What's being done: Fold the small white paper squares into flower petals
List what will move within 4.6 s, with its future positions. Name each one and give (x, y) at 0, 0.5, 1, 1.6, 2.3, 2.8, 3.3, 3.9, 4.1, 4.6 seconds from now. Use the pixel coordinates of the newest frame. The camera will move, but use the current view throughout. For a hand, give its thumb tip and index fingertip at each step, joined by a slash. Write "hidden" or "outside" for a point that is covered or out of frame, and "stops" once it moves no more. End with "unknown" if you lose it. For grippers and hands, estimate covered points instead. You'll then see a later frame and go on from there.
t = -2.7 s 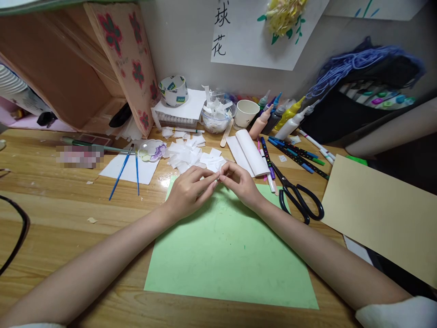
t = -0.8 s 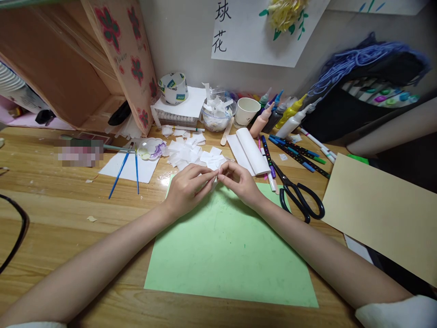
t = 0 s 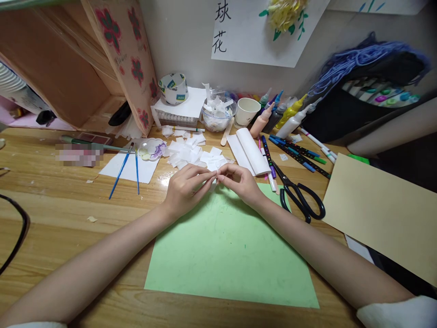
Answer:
small white paper square: (215, 179) (215, 179) (215, 179) (215, 176) (215, 180) (212, 177) (214, 176) (208, 184) stops
left hand: (211, 181)/(218, 174) (211, 181)/(218, 174) (211, 181)/(218, 174) (212, 181)/(216, 173) (211, 179)/(213, 178) (196, 164)/(196, 168) (211, 177)/(212, 182) (191, 160)/(195, 154) (192, 161)/(194, 153) (193, 161)/(195, 160)
right hand: (216, 176)/(217, 177) (217, 176)/(216, 178) (216, 177)/(216, 178) (216, 176)/(217, 178) (216, 178)/(218, 180) (219, 176)/(223, 177) (217, 176)/(218, 178) (213, 185)/(214, 185) stops

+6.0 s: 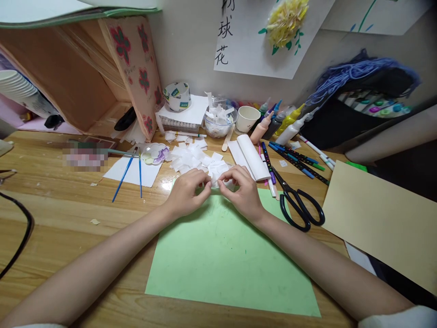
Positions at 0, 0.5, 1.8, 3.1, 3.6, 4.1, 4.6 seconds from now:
right hand: (220, 181)/(220, 183) (222, 179)/(222, 181) (219, 178)/(221, 172) (219, 182)/(218, 183) stops

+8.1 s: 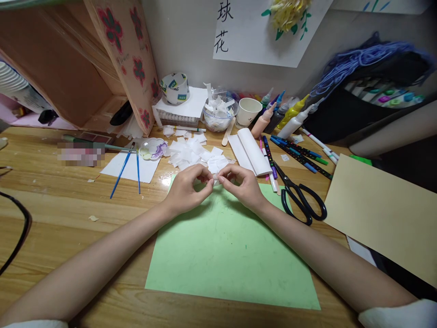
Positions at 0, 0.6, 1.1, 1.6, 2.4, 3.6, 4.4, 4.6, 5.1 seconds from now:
small white paper square: (216, 179) (216, 180) (216, 177) (215, 174) (215, 176) (216, 170) (217, 167) (217, 167) (223, 166)
right hand: (218, 178)/(217, 179) (217, 178)/(218, 180) (217, 176)/(217, 178) (220, 176)/(220, 175) (218, 177)/(218, 177) (225, 169)/(226, 172) (229, 165)/(231, 167) stops

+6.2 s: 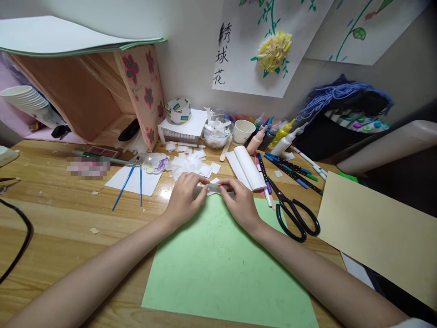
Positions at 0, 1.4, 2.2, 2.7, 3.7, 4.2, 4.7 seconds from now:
right hand: (221, 187)/(217, 185) (218, 187)/(219, 187) (216, 190)/(212, 193) (215, 193)/(212, 194) (217, 189)/(218, 181) (217, 190)/(214, 189) (217, 192)/(213, 190)

